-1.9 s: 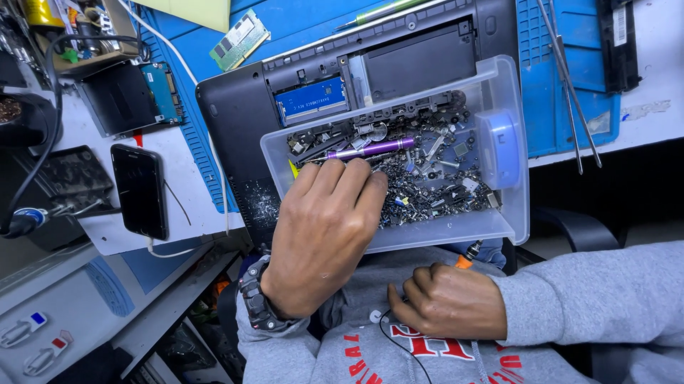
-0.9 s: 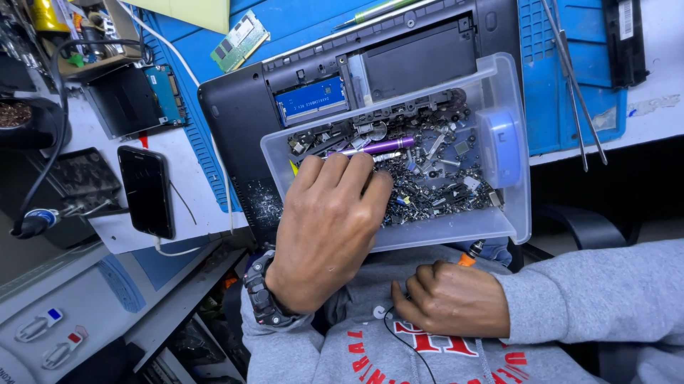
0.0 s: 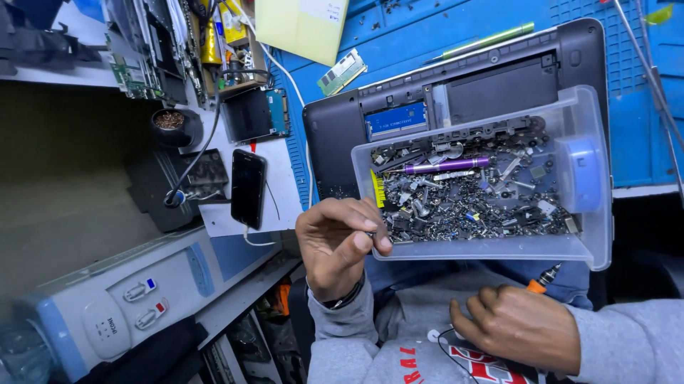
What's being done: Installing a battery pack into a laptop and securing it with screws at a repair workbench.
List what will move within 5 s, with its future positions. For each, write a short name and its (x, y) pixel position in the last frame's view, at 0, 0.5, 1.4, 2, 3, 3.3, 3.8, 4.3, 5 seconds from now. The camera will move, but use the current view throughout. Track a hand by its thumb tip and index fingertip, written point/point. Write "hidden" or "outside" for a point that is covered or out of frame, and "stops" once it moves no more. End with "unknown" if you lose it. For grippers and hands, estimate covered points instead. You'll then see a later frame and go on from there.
orange-handled screwdriver: (537, 286) (538, 288) (561, 264) hidden hidden hidden hidden hidden hidden
tiny screw: (373, 235) (373, 234) (310, 257) hidden hidden hidden (296, 187) stops
left hand: (370, 236)/(372, 227) (368, 235)/(370, 230) (309, 260)/(298, 263) (311, 241)/(305, 245) (294, 195)/(290, 181) (298, 196)/(284, 178) (306, 200)/(294, 191) (308, 200)/(291, 188) (317, 217)/(300, 198)
right hand: (482, 321)/(454, 307) (484, 321)/(455, 307) (509, 302)/(473, 288) (512, 269)/(477, 258) (508, 251)/(471, 251) (498, 269)/(454, 263) (509, 273)/(466, 272) (499, 268)/(456, 262) (499, 279)/(462, 268)

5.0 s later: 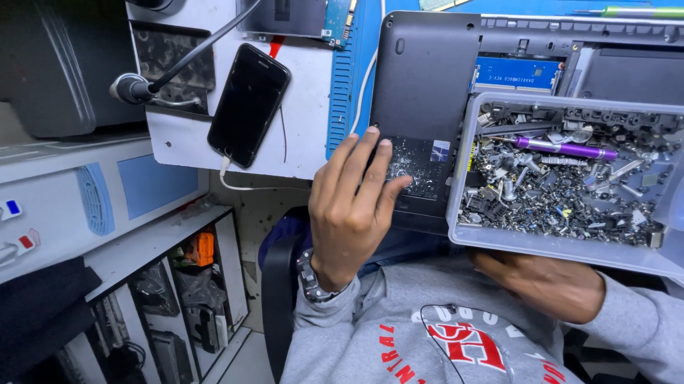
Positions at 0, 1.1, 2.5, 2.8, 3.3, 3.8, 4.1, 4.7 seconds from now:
orange-handled screwdriver: hidden (465, 154) (393, 134) (396, 131) (379, 134) (331, 150) (343, 139) (342, 133)
tiny screw: (375, 125) (375, 125) (381, 130) (384, 129) (375, 132) (346, 139) (351, 135) (352, 135)
left hand: (410, 175)/(390, 145) (379, 180)/(386, 169) (389, 175)/(392, 165) (385, 175)/(390, 164) (388, 175)/(391, 164) (388, 176)/(388, 164) (387, 176)/(387, 162) (381, 178)/(385, 163)
right hand: (512, 270)/(480, 255) (502, 197)/(480, 172) (404, 146)/(397, 123) (396, 145)/(407, 120) (375, 144)/(401, 124) (333, 163)/(329, 144) (350, 159)/(326, 124) (347, 148)/(326, 100)

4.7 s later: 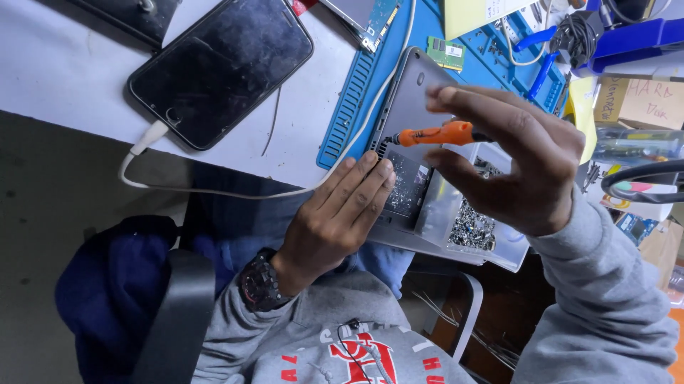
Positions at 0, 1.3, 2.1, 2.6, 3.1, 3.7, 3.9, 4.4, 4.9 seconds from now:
orange-handled screwdriver: (440, 134) hidden (497, 375) (437, 307) (416, 295) (412, 292) (413, 294) (413, 294) (401, 292)
left hand: (375, 188)/(395, 174) (376, 196)/(398, 178) (388, 237)/(394, 194) (409, 231)/(412, 207) (407, 231)/(404, 212) (426, 238)/(411, 222) (500, 273)/(462, 232) (509, 213)/(511, 225) (479, 198)/(487, 190)
right hand: (423, 150)/(449, 98) (436, 163)/(420, 158) outside/(482, 339) (432, 307)/(432, 307) (414, 297)/(410, 296) (412, 298)/(408, 295) (414, 300)/(408, 295) (416, 304)/(407, 294) (408, 303)/(397, 293)

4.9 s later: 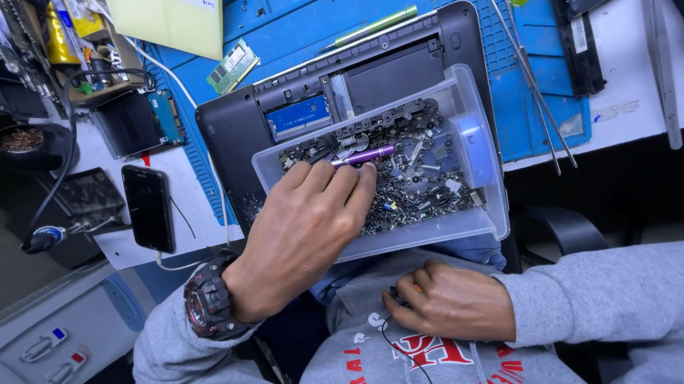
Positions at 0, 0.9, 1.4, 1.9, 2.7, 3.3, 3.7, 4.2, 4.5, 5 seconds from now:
tiny screw: hidden hidden hidden hidden hidden (332, 216) (326, 228) (340, 220) (307, 243) (253, 281)
left hand: (343, 193)/(369, 165) (354, 188)/(356, 205) (375, 182)/(370, 204) (371, 184)/(372, 201) (340, 216)/(348, 221) (317, 220)/(326, 214) (326, 232)/(314, 230) (329, 216)/(337, 218) (323, 199)/(343, 196) (264, 277)/(240, 285)

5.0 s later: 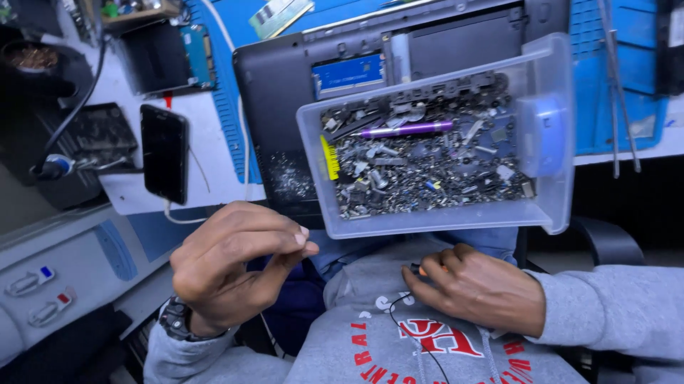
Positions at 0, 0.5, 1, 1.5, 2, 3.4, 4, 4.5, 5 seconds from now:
orange-handled screwdriver: (421, 272) (440, 236) (443, 229) (442, 231) (443, 231) (440, 234) (322, 278) (265, 267) (266, 287)
tiny screw: (308, 241) (259, 235) (277, 228) (280, 220) (279, 220) (279, 220) (279, 220) hidden hidden
left hand: (319, 238)/(298, 242) (259, 235)/(250, 238) (279, 230)/(268, 229) (283, 228)/(270, 221) (269, 220)/(264, 218) (259, 222)/(278, 215) (237, 241)/(244, 228) (237, 243)/(232, 234) (261, 238)/(255, 228)
right hand: (435, 284)/(407, 270) (479, 252)/(419, 240) (477, 246)/(421, 232) (478, 244)/(419, 234) (477, 245)/(420, 232) (473, 245)/(413, 235) (337, 295)/(328, 294) (276, 279)/(270, 279) (280, 304)/(274, 303)

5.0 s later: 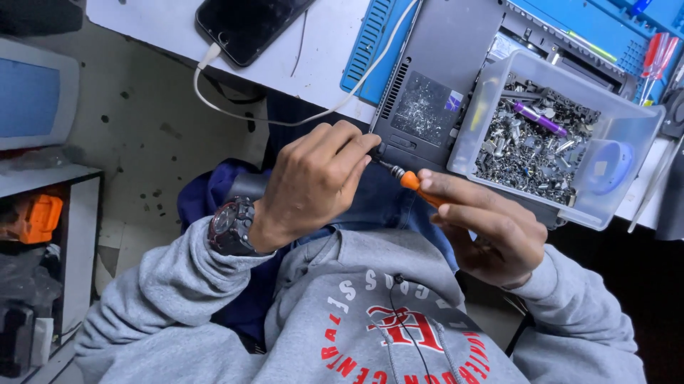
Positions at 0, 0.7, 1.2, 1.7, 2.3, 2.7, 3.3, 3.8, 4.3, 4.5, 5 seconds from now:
orange-handled screwdriver: (430, 193) (471, 248) (479, 245) (478, 242) (463, 250) (461, 231) stops
left hand: (365, 154)/(377, 138) (392, 138)/(385, 145) (374, 147)/(372, 143) (376, 150)/(367, 143) (493, 162)/(493, 177) (569, 167)/(564, 174) (528, 163)/(517, 174) (527, 161)/(516, 173) (523, 165)/(513, 173) (551, 154)/(549, 163) (647, 156)/(654, 145)
right hand: (444, 216)/(442, 211) (484, 271)/(454, 264) (492, 268)/(457, 255) (483, 262)/(456, 251) (461, 263)/(451, 252) (453, 256)/(448, 250) (453, 269)/(441, 257) (449, 265)/(437, 255) stops

